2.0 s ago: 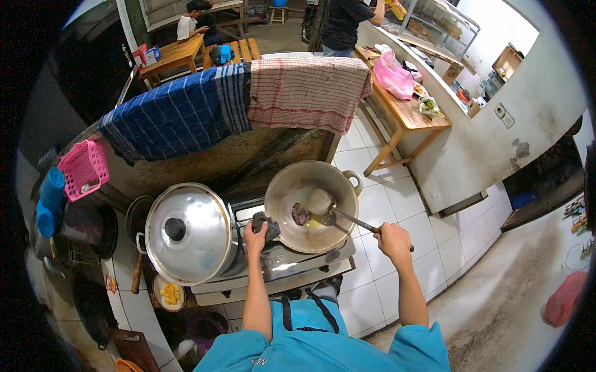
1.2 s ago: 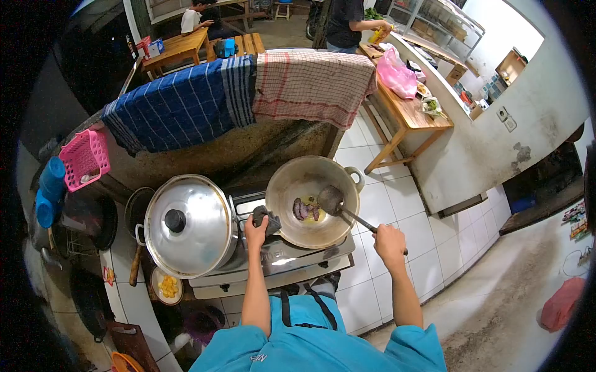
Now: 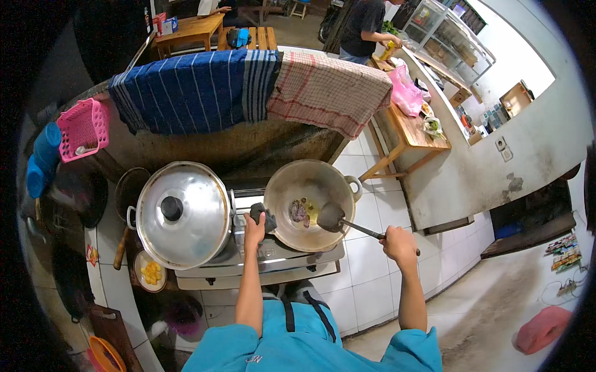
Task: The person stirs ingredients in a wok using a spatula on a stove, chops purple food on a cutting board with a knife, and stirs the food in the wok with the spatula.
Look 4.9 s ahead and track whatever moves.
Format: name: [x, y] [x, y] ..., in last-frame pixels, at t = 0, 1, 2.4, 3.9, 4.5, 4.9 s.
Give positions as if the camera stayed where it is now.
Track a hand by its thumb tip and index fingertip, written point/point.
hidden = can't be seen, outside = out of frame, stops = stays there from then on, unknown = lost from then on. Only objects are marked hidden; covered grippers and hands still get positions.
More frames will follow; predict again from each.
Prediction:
metal spatula with wooden handle: [356, 227] [347, 208] [351, 209] [355, 214] [364, 212] [364, 213]
right hand: [381, 242]/[389, 240] [386, 210]/[391, 207] [386, 212]/[393, 209] [387, 219]/[392, 214] [392, 216]/[396, 211] [393, 218]/[396, 213]

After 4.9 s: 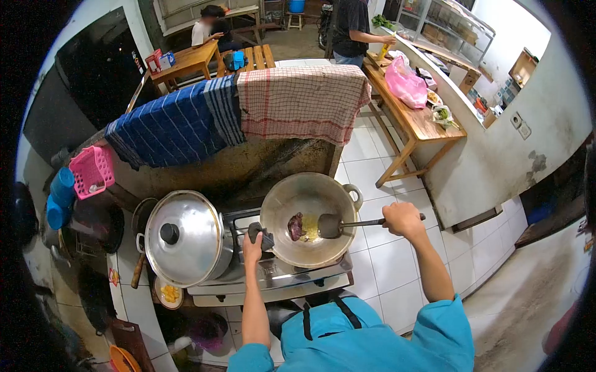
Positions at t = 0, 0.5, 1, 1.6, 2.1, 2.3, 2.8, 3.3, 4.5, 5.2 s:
metal spatula with wooden handle: [356, 224] [345, 221] [345, 225] [330, 225] [329, 233] [329, 236] [327, 239] [327, 240] [336, 227] [333, 230]
right hand: [390, 226]/[393, 220] [382, 224]/[389, 218] [381, 222]/[389, 216] [373, 227]/[381, 224] [368, 247]/[372, 246] [367, 250]/[371, 249] [365, 256]/[369, 255] [363, 257]/[368, 256] [374, 237]/[384, 236] [372, 244]/[380, 244]

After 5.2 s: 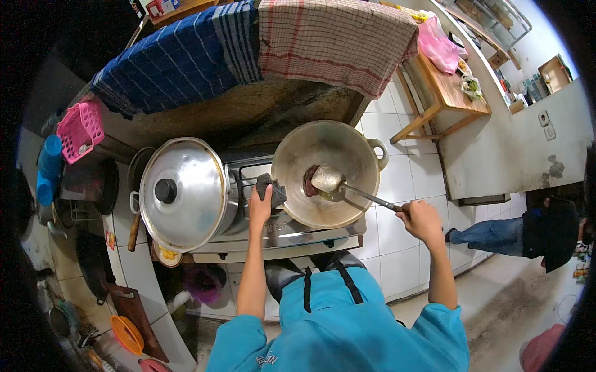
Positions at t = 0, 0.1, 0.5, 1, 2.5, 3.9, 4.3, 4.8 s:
metal spatula with wooden handle: [358, 192] [355, 196] [372, 197] [364, 191] [379, 200] [364, 190] [364, 189] [368, 193]
dark reddish-purple food pieces: [309, 180] [309, 180] [314, 180] [305, 181] [321, 185] [309, 179] stops
right hand: [399, 214]/[406, 215] [395, 219]/[403, 220] [412, 217]/[420, 217] [404, 210]/[412, 211] [418, 226]/[426, 226] [403, 204]/[411, 199] [404, 204]/[413, 199] [410, 206]/[418, 202]

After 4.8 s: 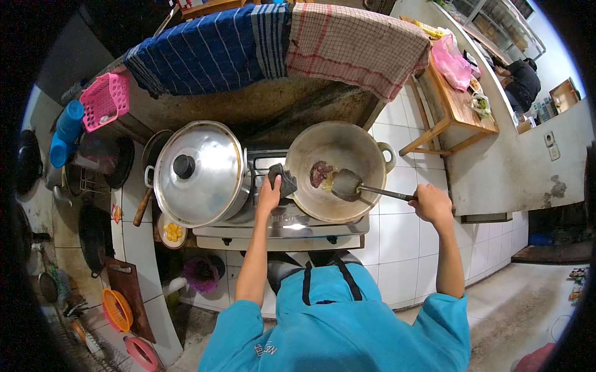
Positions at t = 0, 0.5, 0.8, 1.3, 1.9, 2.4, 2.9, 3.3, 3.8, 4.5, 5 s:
metal spatula with wooden handle: [374, 190] [371, 193] [382, 192] [353, 192] [347, 191] [348, 193] [351, 196] [351, 196] [351, 196] [353, 197] [348, 192]
dark gray cloth: [282, 179] [283, 180] [284, 179] [283, 180] [284, 180] [282, 180] [270, 189] [262, 220] [241, 245] [256, 239] [269, 218]
dark reddish-purple food pieces: [320, 173] [319, 173] [319, 173] [312, 168] [313, 157] stops
left hand: [279, 176]/[272, 173] [280, 176]/[272, 173] [280, 175]/[274, 172] [280, 176]/[272, 173] [280, 175]/[274, 172] [278, 176]/[267, 174] [265, 194]/[256, 192] [256, 224]/[253, 219] [234, 247]/[233, 240] [251, 238]/[248, 236] [264, 220]/[263, 220]
right hand: [412, 203]/[420, 201] [411, 212]/[415, 211] [418, 207]/[425, 205] [388, 213]/[391, 213] [376, 217]/[384, 215] [380, 217]/[389, 217] [343, 244]/[346, 244] [330, 245]/[337, 247] [330, 240]/[330, 249] [374, 235]/[390, 225] [380, 229]/[392, 222]

